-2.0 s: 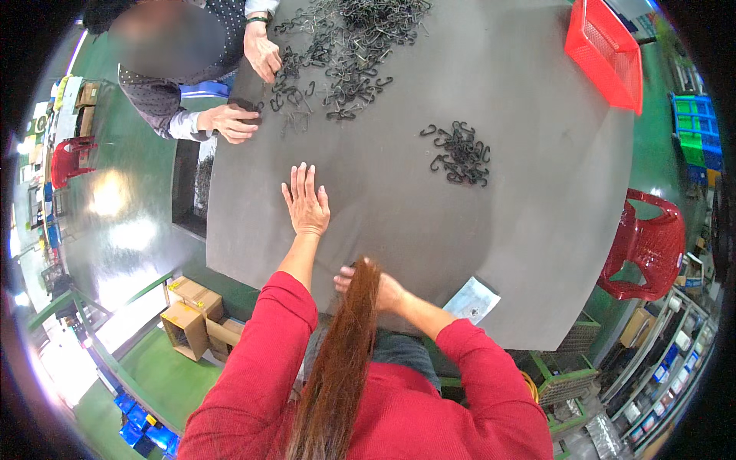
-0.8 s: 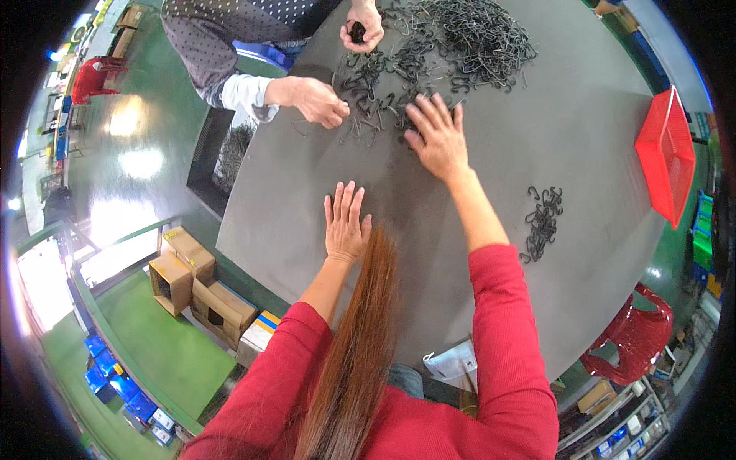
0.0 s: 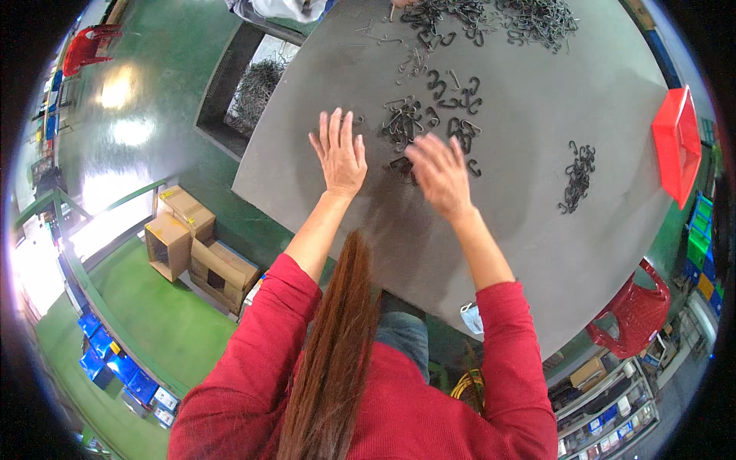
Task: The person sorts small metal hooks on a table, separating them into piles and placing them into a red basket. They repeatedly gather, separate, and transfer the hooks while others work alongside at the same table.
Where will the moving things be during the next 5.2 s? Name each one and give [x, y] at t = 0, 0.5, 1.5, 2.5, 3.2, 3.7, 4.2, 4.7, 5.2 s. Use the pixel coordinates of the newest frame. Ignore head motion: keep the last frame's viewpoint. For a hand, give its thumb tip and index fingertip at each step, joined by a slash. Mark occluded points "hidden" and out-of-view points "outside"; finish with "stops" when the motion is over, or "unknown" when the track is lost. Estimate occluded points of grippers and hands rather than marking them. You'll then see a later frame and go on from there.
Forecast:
batch of black hooks: [431, 129] [441, 140] [435, 135] [429, 140] [432, 144] [433, 145] [439, 145] [438, 145] [444, 148]
bunch of thin wire hooks: [399, 121] [364, 131] [325, 127] [297, 124] stops
left hand: [360, 137]/[351, 113] [346, 141]/[347, 132] [314, 123]/[312, 105] [368, 163]/[364, 158] [371, 141]/[370, 128] [369, 142]/[367, 132] [370, 173]/[374, 168] [389, 140]/[396, 116] [402, 151]/[408, 132]
right hand: [417, 168]/[410, 149] [410, 86]/[424, 62] [370, 124]/[379, 118] [403, 191]/[408, 188] [395, 144]/[399, 139] [393, 137]/[390, 124] [397, 123]/[406, 120] [435, 128]/[448, 135] [483, 131]/[492, 132]

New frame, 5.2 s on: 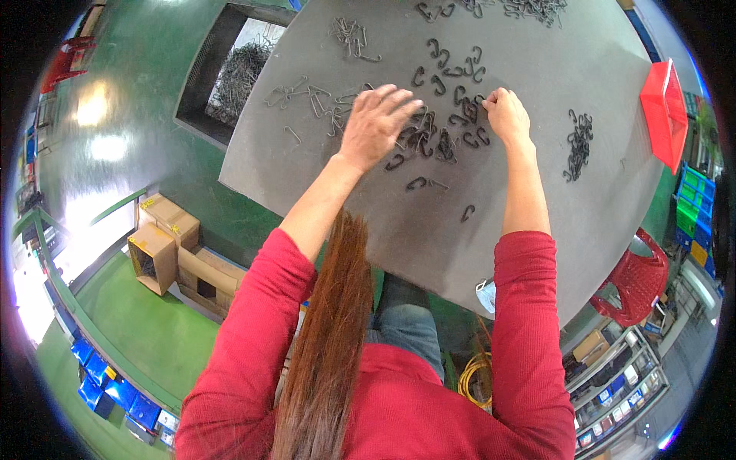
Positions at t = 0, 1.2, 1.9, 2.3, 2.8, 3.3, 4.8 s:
bunch of thin wire hooks: [322, 103] [310, 99] [293, 88] [303, 90] [291, 91] [291, 91] hidden
left hand: [406, 123]/[411, 101] [293, 93]/[293, 82] [391, 94]/[395, 63] [301, 62]/[297, 38] [345, 167]/[346, 135] [367, 174]/[374, 144] [411, 121]/[424, 104]
right hand: [483, 102]/[491, 102] [364, 32]/[372, 13] [379, 140]/[384, 132] [356, 111]/[355, 105] [343, 109]/[347, 101] [339, 112]/[337, 106] [453, 141]/[460, 138]

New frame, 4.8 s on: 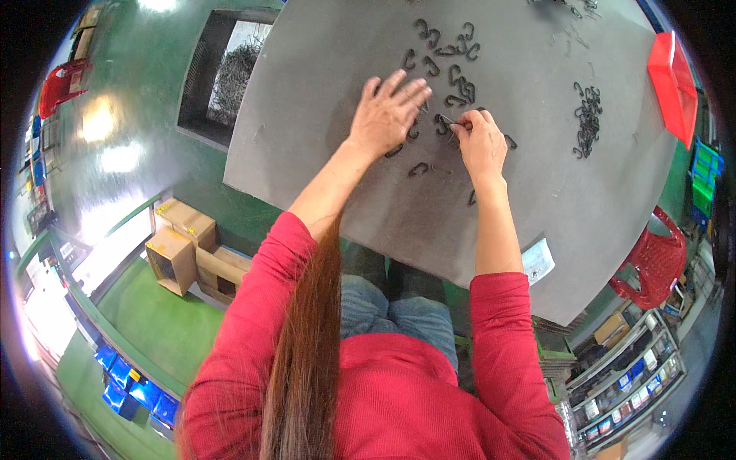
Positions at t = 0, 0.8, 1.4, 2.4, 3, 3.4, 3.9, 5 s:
small bunch of thin wire hooks: hidden [371, 138] [371, 138] [332, 105] [306, 121] [328, 115] [274, 99] [272, 102]
left hand: [411, 106]/[423, 88] [443, 147]/[444, 140] [286, 118]/[261, 102] [334, 103]/[343, 101] [307, 115]/[315, 114] [327, 109]/[327, 111] [269, 103]/[261, 91] [441, 159]/[428, 118]
right hand: [457, 124]/[464, 121] [465, 135]/[472, 137] [373, 76]/[378, 70] [402, 131]/[409, 127] [350, 131]/[354, 127] [356, 145]/[358, 141] [467, 143]/[473, 143] [447, 202]/[475, 178]

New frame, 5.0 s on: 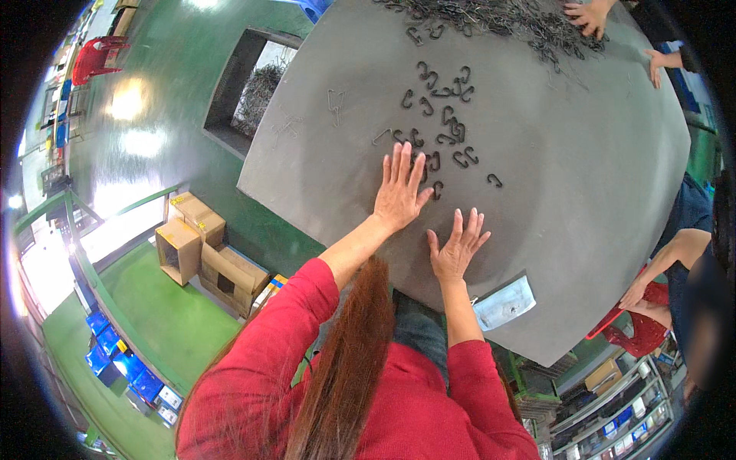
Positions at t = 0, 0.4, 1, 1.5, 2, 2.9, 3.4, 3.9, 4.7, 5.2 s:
batch of black hooks: [439, 132] [441, 127] [487, 139] [548, 198] [546, 192] [551, 183] [569, 201] stops
small bunch of thin wire hooks: [284, 124] [284, 124] [284, 124] [272, 103] hidden hidden hidden hidden hidden hidden
batch of black hooks: hidden hidden hidden hidden hidden hidden [545, 43] [550, 37] [458, 108] [425, 143]
left hand: [430, 191]/[419, 153] [365, 152]/[353, 124] [358, 149]/[339, 121] [297, 110]/[280, 91] [291, 104]/[261, 99] [241, 94]/[227, 80] [415, 108]/[414, 77] [420, 112]/[419, 81] [430, 114]/[439, 89] [364, 149]/[367, 128]
right hand: [432, 231]/[459, 211] [384, 176]/[387, 144] [491, 110]/[508, 95] [431, 159]/[446, 133] [517, 161]/[537, 148] [508, 183]/[523, 165] [477, 98]/[492, 78] [544, 42]/[554, 29] [463, 108]/[474, 85] [429, 165]/[430, 152]

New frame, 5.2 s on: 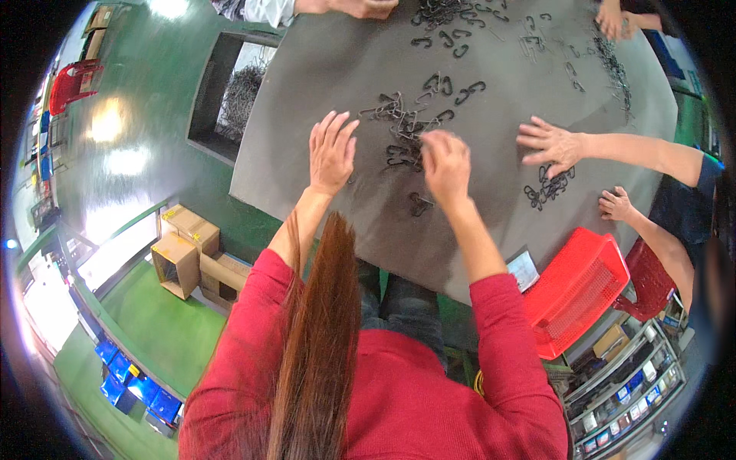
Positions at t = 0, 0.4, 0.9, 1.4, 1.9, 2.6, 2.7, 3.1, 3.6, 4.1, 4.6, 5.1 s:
batch of black hooks: [416, 129] [414, 127] [410, 125] [410, 121] [409, 132] [373, 133] [373, 133] [373, 133] [373, 133] [373, 133] [404, 133] [413, 139]
few thin wire hooks: hidden hidden [336, 140] [302, 129] [294, 124] [294, 124] [294, 124] [291, 122] [297, 126] hidden hidden hidden
left hand: [355, 141]/[357, 120] [369, 123]/[366, 114] [330, 128]/[329, 126] [289, 126]/[286, 120] [330, 149]/[324, 144] [351, 165]/[344, 135] [363, 159]/[361, 127] [312, 139]/[301, 113] [313, 131]/[288, 108] [257, 96]/[244, 81] [386, 112]/[385, 96] [406, 114]/[401, 105]
right hand: [423, 151]/[422, 138] [424, 106]/[431, 96] [424, 91]/[428, 89] [379, 133]/[387, 127] [403, 110]/[411, 107] [372, 116]/[379, 110] [391, 118]/[393, 109] [360, 142]/[357, 119] [375, 145]/[381, 121] [448, 157]/[453, 144] [433, 124]/[433, 111] [440, 129]/[442, 125]

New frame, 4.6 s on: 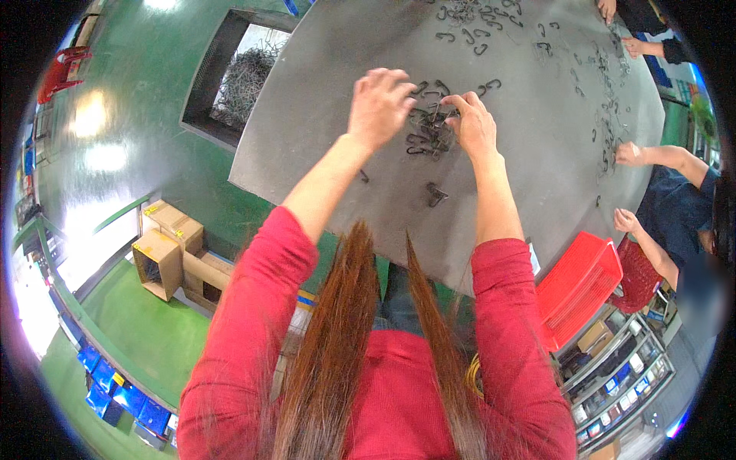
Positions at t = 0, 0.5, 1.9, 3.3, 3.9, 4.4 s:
left hand: [405, 101]/[406, 84] [421, 105]/[416, 96] [263, 73]/[259, 71] [416, 107]/[425, 109] [415, 119]/[417, 134] [410, 114]/[422, 127]
right hand: [447, 117]/[448, 104] [452, 122]/[454, 118] [296, 87]/[301, 82] [445, 136]/[449, 134] [472, 139]/[475, 141] [452, 143]/[460, 148]

